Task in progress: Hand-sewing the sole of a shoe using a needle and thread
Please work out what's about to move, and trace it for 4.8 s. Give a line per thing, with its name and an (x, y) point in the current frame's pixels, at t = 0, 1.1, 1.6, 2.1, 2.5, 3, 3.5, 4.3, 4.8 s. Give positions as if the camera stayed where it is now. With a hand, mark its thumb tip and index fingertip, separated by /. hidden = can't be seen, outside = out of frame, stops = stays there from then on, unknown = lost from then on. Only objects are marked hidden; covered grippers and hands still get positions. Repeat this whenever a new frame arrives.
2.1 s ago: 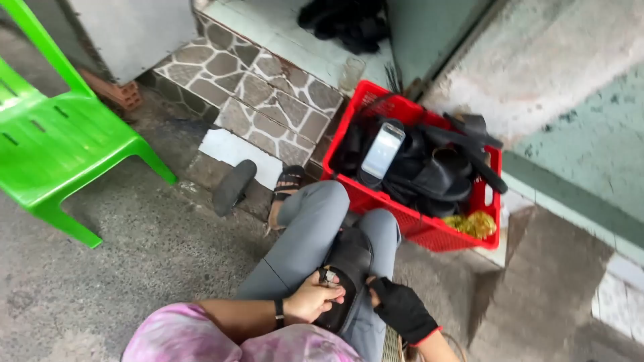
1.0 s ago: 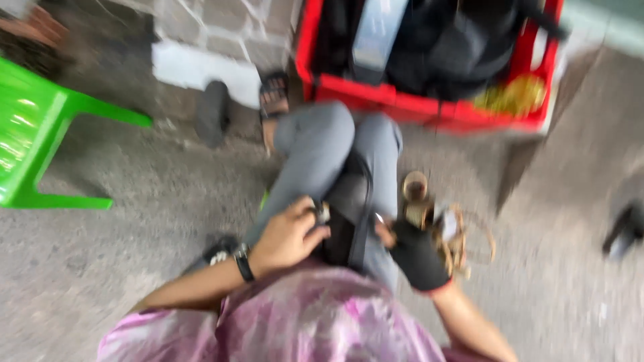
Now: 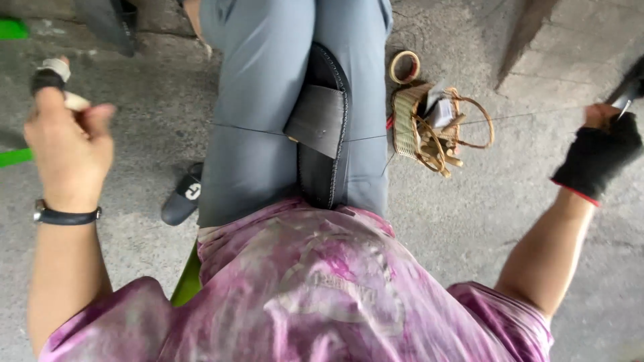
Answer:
sewing awl: (624, 108) (357, 140) (353, 134) (358, 144) (351, 142) (413, 138) (390, 145) (355, 156) (352, 138)
black thread: (367, 138) (354, 180) (233, 114) (351, 181) (354, 185) (363, 151) (365, 145) (356, 170) (357, 176)
left hand: (100, 109)/(63, 64) (272, 141)/(248, 137) (344, 170)/(349, 98) (317, 199)/(337, 196) (319, 159)/(312, 154) (328, 165)/(310, 166) (233, 154)/(231, 153) (250, 109)/(254, 134) (330, 179)/(342, 80)
right hand: (593, 110)/(594, 110) (364, 154)/(348, 128) (352, 148)/(340, 123) (350, 156)/(354, 139) (344, 154)/(351, 147) (428, 157)/(395, 132) (445, 142)/(460, 136) (356, 137)/(336, 116) (386, 142)/(344, 127)

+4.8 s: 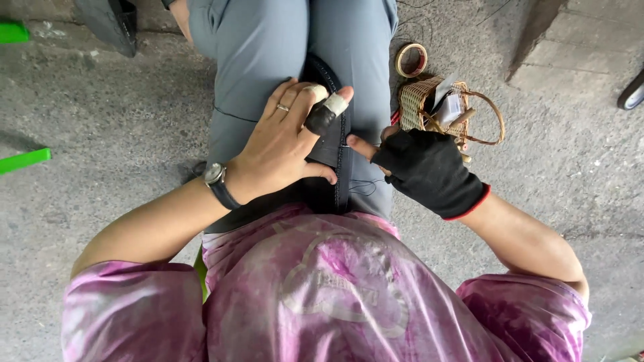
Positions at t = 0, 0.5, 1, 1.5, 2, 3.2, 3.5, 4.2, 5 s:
sewing awl: (357, 147) (353, 142) (353, 144) (362, 148) (355, 186) (353, 168) (352, 146) (352, 140) (415, 112)
black thread: (362, 186) (362, 186) (362, 186) (365, 185) (368, 147) (361, 188) (356, 186) (361, 189) (364, 130)
left hand: (335, 187)/(346, 90) (343, 178)/(349, 92) (308, 207)/(313, 206) (335, 168)/(329, 171) (310, 189)/(306, 167) (298, 180)/(291, 205) (253, 135)/(216, 82) (293, 165)/(266, 163) (325, 166)/(316, 160)
right hand: (392, 150)/(349, 136) (367, 156)/(347, 139) (356, 159)/(352, 140) (377, 158)/(353, 140) (366, 195)/(361, 187) (358, 143)/(331, 123) (386, 155)/(347, 138) (353, 153)/(353, 137) (429, 148)/(418, 131)

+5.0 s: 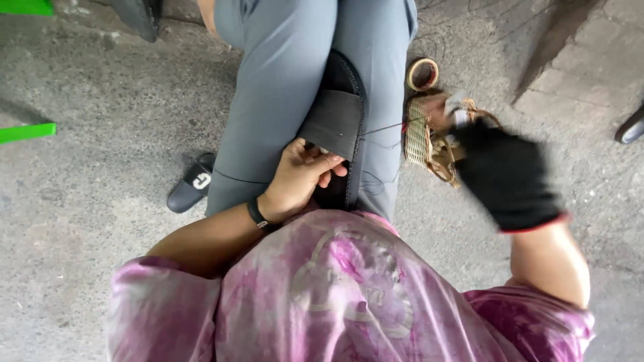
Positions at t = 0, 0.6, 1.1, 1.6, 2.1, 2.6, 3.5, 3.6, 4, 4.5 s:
black slide sandal: (334, 126) (337, 126) (337, 126) (337, 126) (346, 126) (346, 125) (352, 119) (347, 117) (342, 128) (342, 125)
sewing awl: (433, 116) (403, 128) (378, 139) (375, 131) (377, 130) (374, 132) (372, 136) (374, 136) (378, 138) (423, 136)
black thread: (380, 130) (380, 176) (379, 180) (378, 176) (382, 174) (382, 174) (382, 174) (382, 174) (379, 184) (388, 137)
left hand: (339, 161)/(329, 155) (259, 142)/(240, 147) (303, 154)/(281, 165) (255, 96)/(242, 75) (348, 183)/(368, 77) (349, 183)/(363, 76) (357, 168)/(362, 84) (338, 156)/(331, 105) (339, 176)/(342, 175) (341, 156)/(338, 161)
right hand: (443, 152)/(434, 134) (526, 154)/(533, 159) (380, 136)/(371, 109) (394, 143)/(378, 121) (421, 134)/(386, 114) (406, 140)/(374, 125) (383, 148)/(365, 123) (382, 148)/(371, 126) (379, 146)/(368, 122) (442, 156)/(418, 134)

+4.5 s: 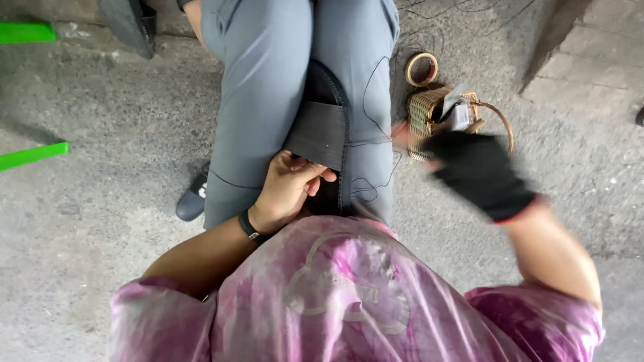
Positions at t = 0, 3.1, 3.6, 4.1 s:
black slide sandal: (320, 136) outside outside outside
black thread: (370, 143) (376, 190) stops
right hand: (425, 160)/(400, 139) (468, 221)/(473, 185) outside outside

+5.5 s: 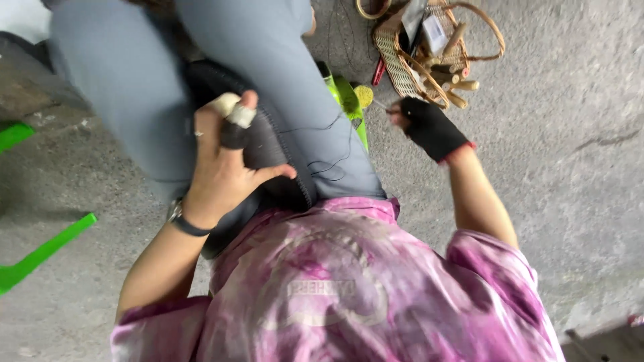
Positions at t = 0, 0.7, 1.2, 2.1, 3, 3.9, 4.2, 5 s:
black slide sandal: (257, 139) (216, 159) (209, 175) (234, 163) (205, 184) (246, 145) (251, 141) (255, 141)
sewing awl: (386, 108) (287, 133) (286, 138) (274, 147) (272, 148) (281, 143) (279, 143) (273, 150)
black thread: (327, 151) (327, 151) (327, 151) (330, 180) (305, 196) (325, 173) (328, 175) (325, 179)
left hand: (299, 177)/(248, 97) (296, 175)/(245, 92) (296, 173)/(238, 101) (284, 161)/(275, 163) (259, 231)/(272, 216) (285, 174)/(274, 169) (278, 150)/(278, 164) (281, 170)/(275, 171)
right hand: (391, 117)/(387, 112) (313, 134)/(282, 127) (308, 142)/(285, 126) (278, 155)/(273, 142) (283, 148)/(269, 142) (301, 147)/(262, 137) (321, 155)/(272, 141) (271, 159)/(275, 147)

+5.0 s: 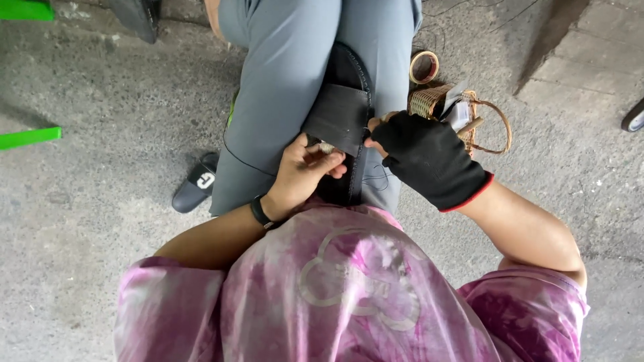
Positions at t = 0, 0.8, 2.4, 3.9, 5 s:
black thread: (375, 179) (376, 182) (386, 132) (375, 178) (375, 178)
left hand: (343, 155)/(336, 154) (307, 150)/(288, 147) (152, 122)/(154, 100) (346, 172)/(377, 79) (326, 190)/(343, 182)
right hand: (366, 137)/(372, 129) (374, 142)/(371, 139) (567, 137)/(600, 129) (419, 142)/(375, 116) (382, 143)/(377, 120)

